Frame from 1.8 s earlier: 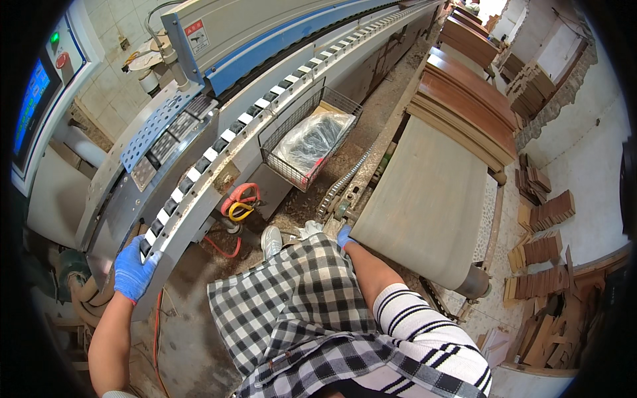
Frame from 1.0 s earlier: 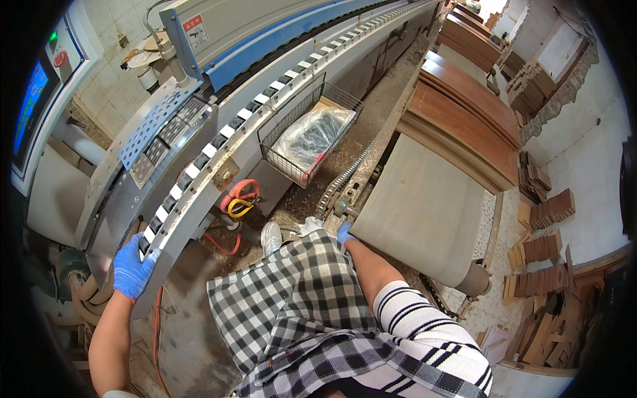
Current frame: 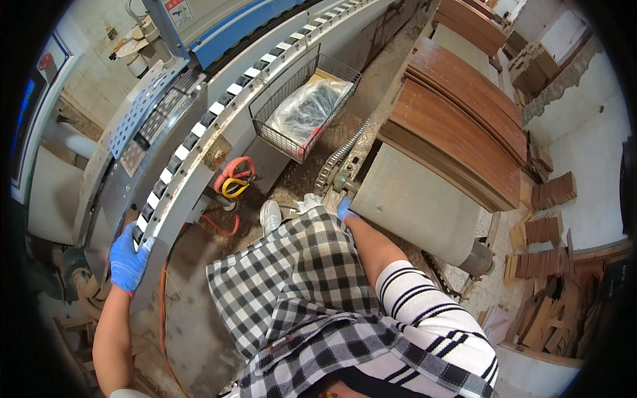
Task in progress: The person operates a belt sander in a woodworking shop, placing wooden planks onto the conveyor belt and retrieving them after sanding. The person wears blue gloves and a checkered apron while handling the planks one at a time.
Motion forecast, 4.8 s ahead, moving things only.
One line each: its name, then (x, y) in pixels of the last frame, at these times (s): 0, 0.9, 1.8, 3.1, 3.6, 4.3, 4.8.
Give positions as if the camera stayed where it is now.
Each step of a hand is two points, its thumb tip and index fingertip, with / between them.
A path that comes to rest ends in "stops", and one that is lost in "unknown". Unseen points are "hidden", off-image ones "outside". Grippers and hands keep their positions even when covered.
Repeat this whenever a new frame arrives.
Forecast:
brown wooden plank: (458, 137) (458, 137) (458, 137) (392, 178) (188, 192) (130, 176) (133, 173)
left hand: (149, 240)/(139, 225) (147, 240)/(136, 225) (155, 227)/(137, 213) (156, 243)/(132, 220) (153, 301)/(129, 288) (112, 254)/(93, 248) (112, 251)/(97, 247)
right hand: (338, 202)/(339, 203) (334, 203)/(336, 204) (361, 201)/(354, 185) (440, 251)/(429, 239) (199, 216)/(199, 214) (435, 182)/(449, 158) (473, 160)/(485, 139)

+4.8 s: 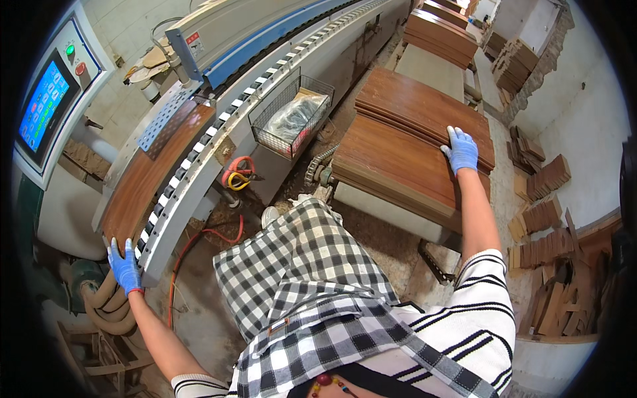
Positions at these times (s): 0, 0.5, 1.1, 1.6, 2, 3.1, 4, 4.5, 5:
brown wooden plank: (151, 174) (148, 173) (139, 185) (139, 181) (156, 155) (198, 25) stops
brown wooden plank: (406, 167) (406, 167) (416, 170) (413, 173) (412, 174) (147, 216) (144, 195) (142, 185) (144, 183)
left hand: (127, 241)/(112, 239) (130, 242)/(116, 236) (131, 248)/(119, 241) (137, 233)/(128, 224) (154, 198)/(141, 190) (148, 277)/(129, 267) unknown
right hand: (444, 147)/(451, 127) (336, 159)/(334, 144) (434, 192)/(423, 198) (460, 204)/(444, 206) (453, 207)/(443, 209) (208, 192)/(202, 191) (344, 182)/(336, 168) (418, 186)/(405, 196) (420, 191)/(403, 195)

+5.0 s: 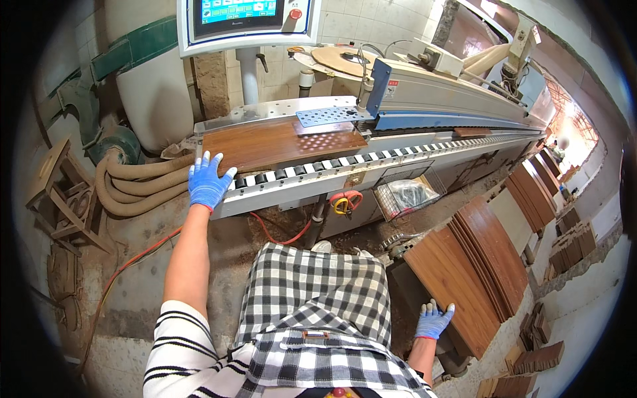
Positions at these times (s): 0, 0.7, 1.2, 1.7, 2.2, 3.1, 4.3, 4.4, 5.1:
brown wooden plank: (280, 145) (284, 145) (293, 145) (321, 143) (462, 132) stops
brown wooden plank: (455, 286) (455, 288) (454, 287) (453, 287) (415, 254) (275, 153) (277, 147) stops
right hand: (455, 304)/(439, 300) (461, 312)/(445, 309) (469, 323)/(454, 319) (469, 326)/(457, 322) (442, 303)/(438, 296) (358, 227)/(357, 214) (457, 304)/(441, 303) (454, 304)/(441, 304) (452, 309)/(444, 307)

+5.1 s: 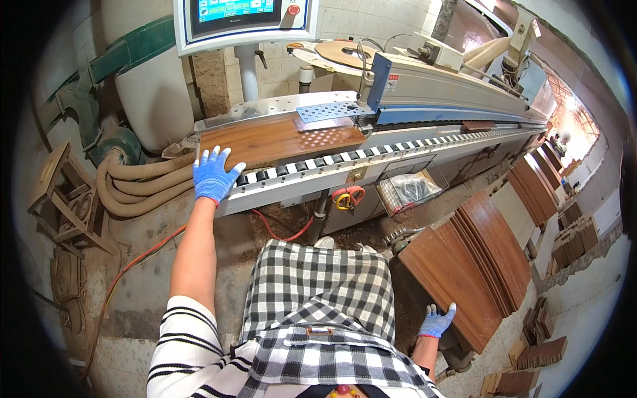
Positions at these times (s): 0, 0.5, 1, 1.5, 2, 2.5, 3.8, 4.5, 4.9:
brown wooden plank: (279, 141) (282, 142) (289, 141) (313, 138) (490, 127) stops
brown wooden plank: (452, 284) (452, 284) (452, 283) (452, 282) (446, 275) (344, 198) hidden hidden (284, 141)
brown wooden plank: hidden hidden hidden hidden hidden (467, 286) (467, 286) (456, 286) (453, 284)
left hand: (242, 166)/(225, 150) (234, 169)/(222, 152) (213, 173)/(206, 158) (248, 164)/(240, 148) (272, 162)/(261, 143) (270, 223)/(263, 185) unknown
right hand: (456, 304)/(448, 302) (456, 306)/(446, 302) (468, 321)/(453, 317) (475, 329)/(465, 324) (467, 325)/(460, 321) (402, 237)/(395, 230) (414, 263)/(416, 249) (452, 299)/(440, 298) (455, 305)/(441, 300)

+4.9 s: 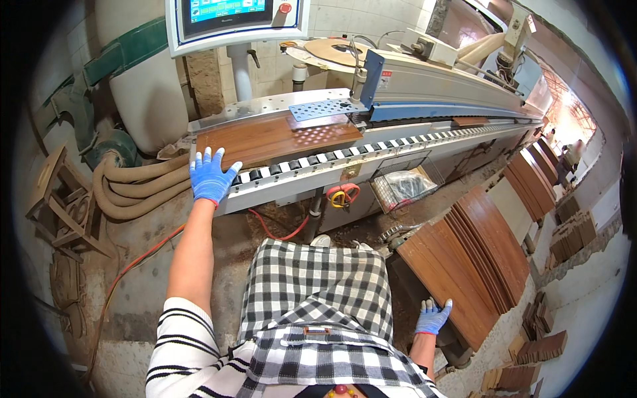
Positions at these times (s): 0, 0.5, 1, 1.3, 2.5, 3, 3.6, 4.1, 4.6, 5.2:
brown wooden plank: (276, 140) (277, 142) (279, 141) (297, 138) (467, 120) stops
brown wooden plank: (450, 281) (451, 280) (450, 279) (449, 280) (280, 178) (267, 141) stops
brown wooden plank: hidden hidden hidden hidden (460, 280) (460, 280) (460, 280) (460, 280) (447, 282) (448, 282)
left hand: (238, 166)/(219, 149) (214, 172)/(204, 157) (214, 171)/(206, 156) (240, 164)/(230, 148) (225, 214)/(213, 185) (229, 170)/(213, 153) (233, 168)/(217, 151) unknown
right hand: (453, 301)/(439, 297) (459, 307)/(443, 303) (469, 320)/(455, 314) (470, 323)/(457, 318) (332, 194)/(323, 193) (399, 234)/(403, 220) (410, 259)/(412, 247) (456, 299)/(439, 297) (448, 300)/(432, 298) (458, 311)/(443, 306)

